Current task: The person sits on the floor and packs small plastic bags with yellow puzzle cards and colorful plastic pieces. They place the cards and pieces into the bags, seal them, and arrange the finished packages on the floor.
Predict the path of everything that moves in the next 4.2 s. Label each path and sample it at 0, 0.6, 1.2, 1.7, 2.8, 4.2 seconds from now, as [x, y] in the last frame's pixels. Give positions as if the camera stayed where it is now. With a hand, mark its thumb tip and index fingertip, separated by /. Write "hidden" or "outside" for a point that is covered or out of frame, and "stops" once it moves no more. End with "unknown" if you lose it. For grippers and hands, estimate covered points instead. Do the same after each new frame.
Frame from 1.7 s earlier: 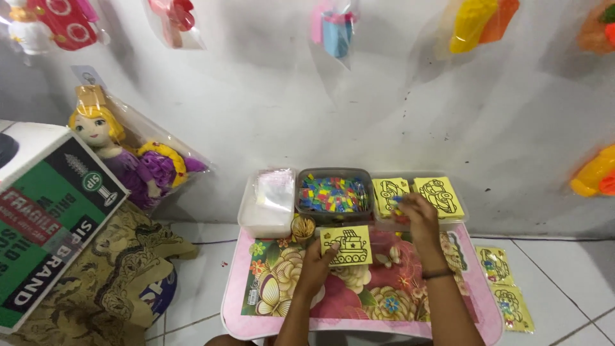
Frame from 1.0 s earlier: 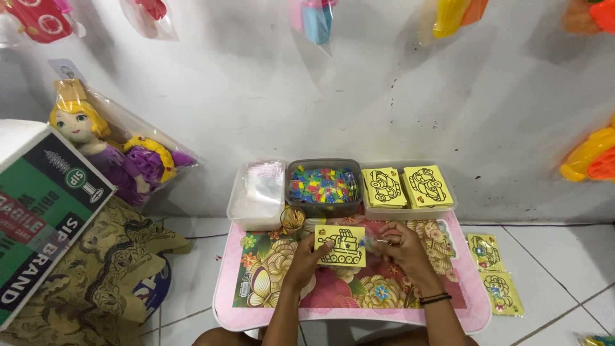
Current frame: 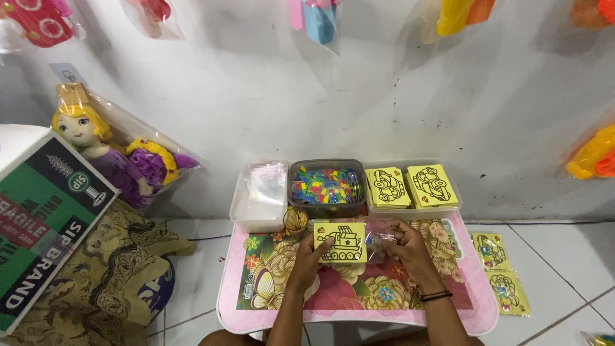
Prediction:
yellow tank card in clear bag: [341, 242] [348, 250] [349, 254] [350, 256] [351, 257] [355, 257]
small packet of colorful pieces: [371, 244] [357, 245] [352, 248] [350, 249] [341, 247] [341, 248]
left hand: [329, 241]/[333, 237] [337, 250]/[341, 245] [343, 251]/[342, 251] [343, 253]/[344, 251] [344, 253]/[345, 253] [344, 251]/[348, 256]
right hand: [381, 244]/[384, 225] [366, 250]/[367, 222] [359, 258]/[366, 254] [360, 257]/[364, 252] [359, 255]/[366, 255] [357, 252]/[362, 252]

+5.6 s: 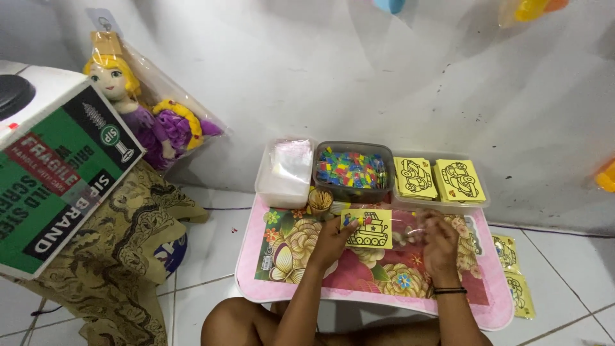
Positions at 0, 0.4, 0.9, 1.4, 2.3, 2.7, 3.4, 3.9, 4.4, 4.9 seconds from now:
wooden toothpick: hidden hidden [314, 182] [337, 187] [392, 217] [378, 216] [369, 217] hidden hidden hidden
left hand: [353, 221]/[361, 226] [356, 220]/[363, 230] [351, 219]/[352, 231] [353, 218]/[359, 224] [350, 211]/[352, 223] [350, 210]/[352, 221] [355, 218]/[356, 216] [355, 220]/[355, 215] [358, 222]/[357, 219] [358, 222]/[358, 221]
right hand: [427, 218]/[421, 226] [366, 193]/[366, 189] [319, 192]/[323, 193] [342, 190]/[344, 186] [389, 222]/[390, 217] [380, 220]/[380, 215] [394, 219]/[385, 211] [394, 216]/[385, 214] [398, 218]/[384, 216] [395, 220]/[379, 220]

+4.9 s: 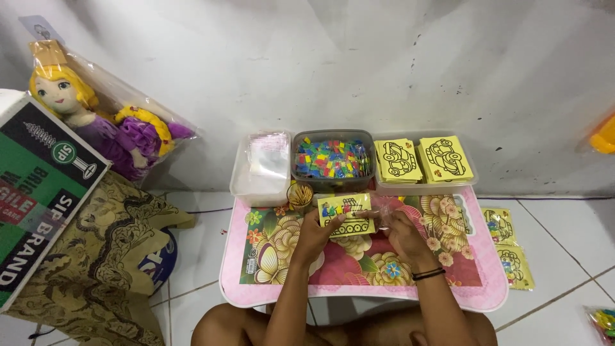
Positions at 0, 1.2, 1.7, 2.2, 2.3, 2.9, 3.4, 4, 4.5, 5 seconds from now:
yellow tank card in clear bag: [347, 215] [344, 209] [363, 228] [364, 236] [366, 237] [363, 242] stops
small packet of colorful pieces: [332, 210] [328, 207] [354, 236] [359, 247] [361, 248] [360, 254] [355, 252] stops
left hand: [343, 218]/[343, 215] [336, 212]/[339, 206] [341, 217]/[346, 213] [345, 219]/[347, 222] [344, 220]/[346, 224] [333, 206]/[336, 214] [335, 212]/[330, 199] [337, 212]/[330, 191] [332, 212]/[328, 192] [337, 214]/[337, 198]
right hand: [381, 212]/[365, 213] [387, 211]/[382, 201] [387, 209]/[400, 192] [381, 206]/[377, 213] [384, 205]/[380, 214] [372, 211]/[369, 217] [370, 210]/[368, 215] [376, 207]/[374, 214] stops

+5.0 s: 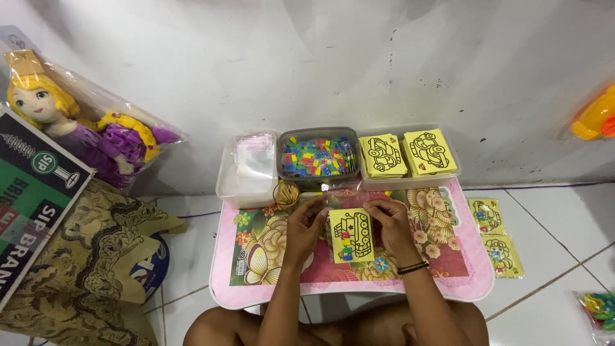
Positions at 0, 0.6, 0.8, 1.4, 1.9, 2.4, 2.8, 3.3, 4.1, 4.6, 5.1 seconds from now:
yellow tank card in clear bag: [352, 235] [349, 231] [349, 227] [355, 228] [347, 219] [347, 218] [346, 220] [346, 221] [346, 220] [346, 218] [407, 220]
small packet of colorful pieces: [346, 247] [343, 242] [343, 239] [352, 241] [344, 232] [344, 231] [342, 233] [343, 233] [341, 232] [342, 230] [400, 231]
right hand: [363, 205]/[363, 211] [358, 214]/[356, 194] [363, 209]/[362, 206] [363, 204]/[363, 210] [365, 218]/[362, 185] [357, 220]/[360, 185] [355, 217]/[359, 186] [353, 218]/[358, 186] [361, 211]/[358, 200] [360, 209]/[357, 203] [426, 218]/[423, 209]

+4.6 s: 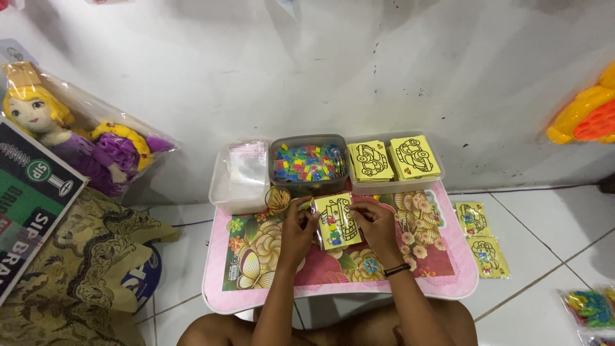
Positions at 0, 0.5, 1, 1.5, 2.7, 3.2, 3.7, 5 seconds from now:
yellow tank card in clear bag: [337, 221] [398, 222] [524, 224] [492, 206] [472, 215] stops
small packet of colorful pieces: [333, 233] [389, 233] [511, 231] hidden hidden hidden hidden hidden
empty clear plastic bag: hidden hidden hidden hidden hidden [229, 171] [229, 171] [340, 227]
left hand: [317, 214]/[312, 198] [318, 214]/[316, 196] [327, 215]/[320, 195] [325, 216]/[317, 198] [321, 221]/[323, 217] [314, 227]/[318, 222] [314, 232]/[318, 216] [333, 238]/[335, 224]
right hand: [351, 213]/[348, 207] [414, 219]/[411, 211] [546, 228]/[543, 219] [500, 208]/[496, 198] [471, 191]/[472, 177] [365, 239]/[356, 216] [262, 200]/[260, 188] [370, 225]/[370, 221]

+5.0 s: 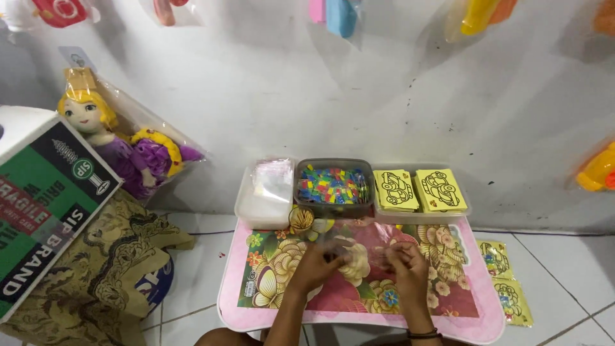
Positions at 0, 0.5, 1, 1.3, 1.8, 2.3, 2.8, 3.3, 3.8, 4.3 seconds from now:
empty clear plastic bag: [360, 252] [345, 264] [346, 254] [349, 250] [345, 255] [345, 255] [349, 255] [345, 251] [335, 247] [340, 248]
left hand: [350, 262]/[352, 248] [324, 260]/[325, 265] [322, 259]/[328, 256] [331, 253]/[337, 259] [341, 246]/[341, 255] [339, 242]/[343, 251] [344, 247]/[341, 253] [342, 246]/[339, 252] stops
right hand: [388, 253]/[388, 248] [364, 244]/[355, 219] [360, 250]/[349, 216] [359, 241]/[360, 212] [357, 240]/[359, 213] [358, 237]/[360, 217] [370, 229]/[371, 216] [377, 209]/[376, 204] [335, 189]/[330, 173] [340, 175]/[334, 165]

